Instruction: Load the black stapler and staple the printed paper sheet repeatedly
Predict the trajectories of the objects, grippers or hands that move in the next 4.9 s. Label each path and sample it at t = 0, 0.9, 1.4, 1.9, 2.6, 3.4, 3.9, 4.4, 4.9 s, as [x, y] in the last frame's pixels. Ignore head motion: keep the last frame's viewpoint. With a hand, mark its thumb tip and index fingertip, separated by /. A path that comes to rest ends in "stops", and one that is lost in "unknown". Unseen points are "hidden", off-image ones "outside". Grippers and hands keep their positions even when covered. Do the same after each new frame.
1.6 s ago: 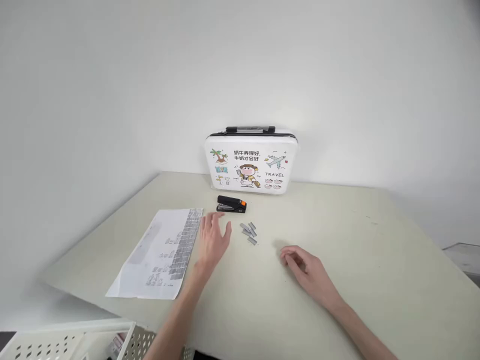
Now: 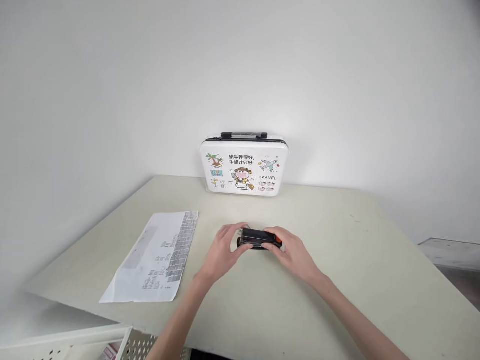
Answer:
black stapler with orange button: [259, 239] [229, 205] stops
printed paper sheet: [155, 256] [170, 261] [170, 261] [169, 266] [171, 273] [158, 287] [166, 289] [169, 289] [181, 293]
bunch of silver staple strips: [243, 234] [243, 234] [243, 234] [232, 221] [226, 218] [199, 215] [204, 211] stops
left hand: [249, 244]/[247, 226] [196, 259]/[195, 243] [193, 259]/[193, 243] [192, 264]/[192, 247] [170, 261]/[169, 244] [157, 274]/[156, 256] [165, 275]/[164, 257] [169, 276]/[168, 258] [177, 275]/[177, 253]
right hand: [266, 242]/[263, 234] [233, 205]/[235, 199] [240, 239]/[243, 223] [229, 224]/[229, 221] [225, 220]/[224, 216] [208, 215]/[202, 212] [226, 229]/[220, 224] [228, 227]/[221, 220] [228, 228]/[221, 218]

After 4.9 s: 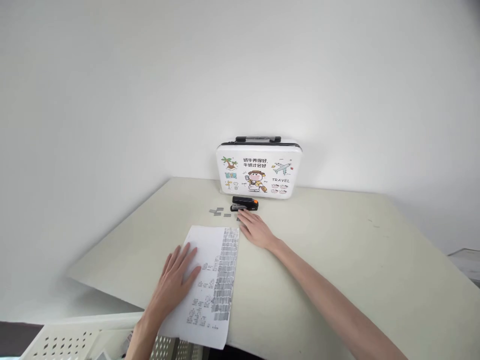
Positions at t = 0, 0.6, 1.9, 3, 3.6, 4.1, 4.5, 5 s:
black stapler with orange button: [245, 203] [245, 203] [248, 199] [348, 292] [350, 303] stops
printed paper sheet: [203, 283] [237, 278] [250, 271] stops
single silver staple strip: [238, 218] [289, 246] [303, 269] [304, 271] [311, 277] [307, 287] [304, 284] [299, 281]
left hand: [197, 267]/[196, 247] [231, 266]/[229, 247] [243, 202]/[246, 192] [304, 280]/[305, 264] [308, 280]/[314, 277] [302, 288]/[308, 288] [326, 304]/[328, 296] [298, 291]/[301, 281]
right hand: [242, 226]/[236, 216] [294, 250]/[289, 247] [314, 272]/[309, 271] [360, 301]/[348, 287] [361, 311]/[350, 297] [357, 310]/[347, 299] [384, 306]/[364, 296] [368, 316]/[360, 298]

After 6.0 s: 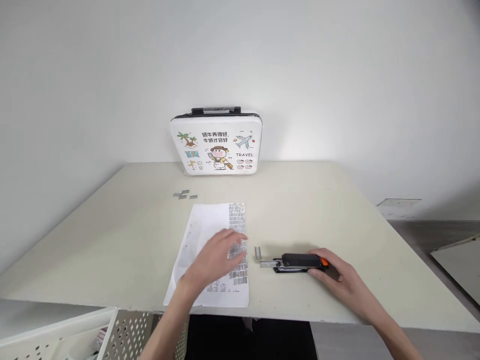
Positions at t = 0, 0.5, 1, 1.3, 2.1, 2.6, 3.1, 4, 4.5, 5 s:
single silver staple strip: [258, 252] [260, 252] [268, 260] [269, 258] [266, 260] [269, 262] [278, 263] hidden hidden hidden
left hand: [246, 251]/[250, 242] [260, 250]/[261, 253] [263, 262]/[268, 260] [265, 260]/[267, 262] [266, 263]/[269, 260] [269, 265]/[270, 260] [280, 272]/[276, 264] [251, 254]/[252, 250] [208, 253]/[209, 237] [203, 254]/[205, 236]

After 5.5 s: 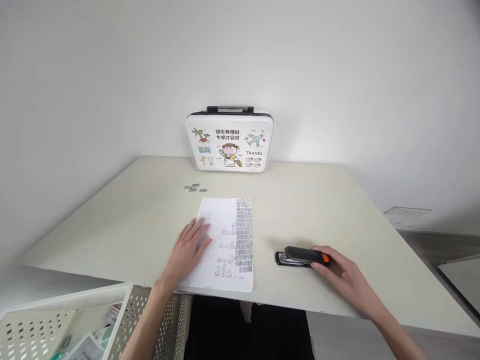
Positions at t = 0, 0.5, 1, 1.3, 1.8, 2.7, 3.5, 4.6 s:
black stapler with orange button: [302, 257] [296, 257] [294, 256] [291, 256] [291, 259] [291, 259] [281, 260] [282, 258]
printed paper sheet: [219, 243] [221, 244] [222, 246] [222, 246] [229, 248] [242, 244] [247, 240] [248, 237]
right hand: [313, 262]/[310, 253] [308, 262]/[304, 253] [304, 262]/[301, 253] [303, 259]/[296, 250] [303, 261]/[294, 251] [279, 239]/[273, 233] [269, 237]/[267, 228] [272, 234]/[267, 227]

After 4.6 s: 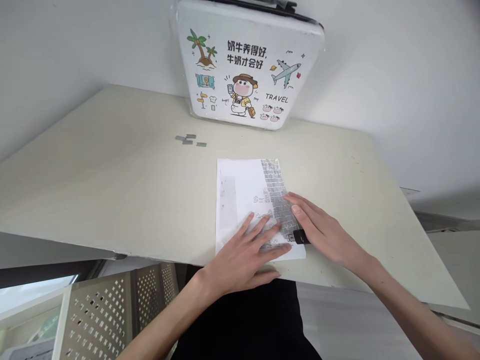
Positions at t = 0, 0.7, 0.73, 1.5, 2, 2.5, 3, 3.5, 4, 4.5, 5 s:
black stapler with orange button: [303, 237] [303, 231] [304, 230] [302, 233] [300, 236] [296, 237] [298, 237] [297, 237] [339, 230] [332, 230] [332, 231]
printed paper sheet: [254, 207] [259, 200] [260, 199] [258, 203] [258, 205] [258, 206] [258, 206] [258, 206] [258, 205] [273, 202] [270, 203]
left hand: [279, 276]/[292, 248] [277, 266]/[291, 242] [277, 265]/[291, 242] [283, 267]/[298, 247] unknown
right hand: [295, 209]/[282, 198] [297, 200]/[282, 190] [297, 200]/[282, 190] [297, 204]/[283, 198] [295, 207]/[283, 200] [291, 211]/[281, 201] [290, 212]/[280, 201] [289, 212]/[280, 201] [285, 211]/[278, 196] [327, 237]/[319, 224] [331, 234]/[328, 225]

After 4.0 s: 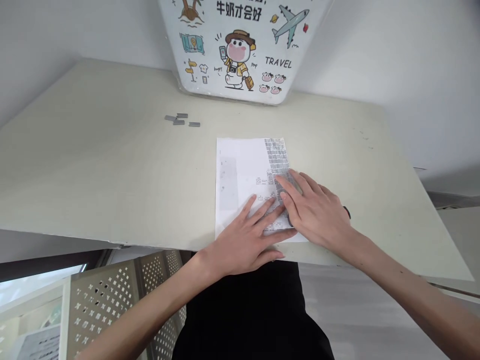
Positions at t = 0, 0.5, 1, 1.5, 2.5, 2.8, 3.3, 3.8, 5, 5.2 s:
black stapler with orange button: [346, 212] [337, 212] [336, 213] [366, 209] [265, 162] [264, 162] [264, 164] [274, 155] [277, 159] [278, 154]
printed paper sheet: [257, 189] [273, 185] [269, 186] [326, 184] [358, 187] stops
left hand: [286, 258]/[301, 234] [273, 237]/[286, 207] [242, 211]/[250, 185] [304, 207]/[306, 183] [229, 139]/[230, 148] [231, 141]/[232, 150] [223, 141]/[225, 147] [211, 128]/[230, 140] [253, 165]/[257, 148] [236, 150]/[237, 140]
right hand: [286, 194]/[278, 178] [332, 220]/[323, 207] [335, 216]/[332, 207] [367, 211]/[368, 202] [262, 163]/[260, 156] [293, 147]/[276, 149] [289, 150]/[274, 157] [284, 167]/[273, 159] [276, 163]/[277, 154] [277, 158]/[279, 149]

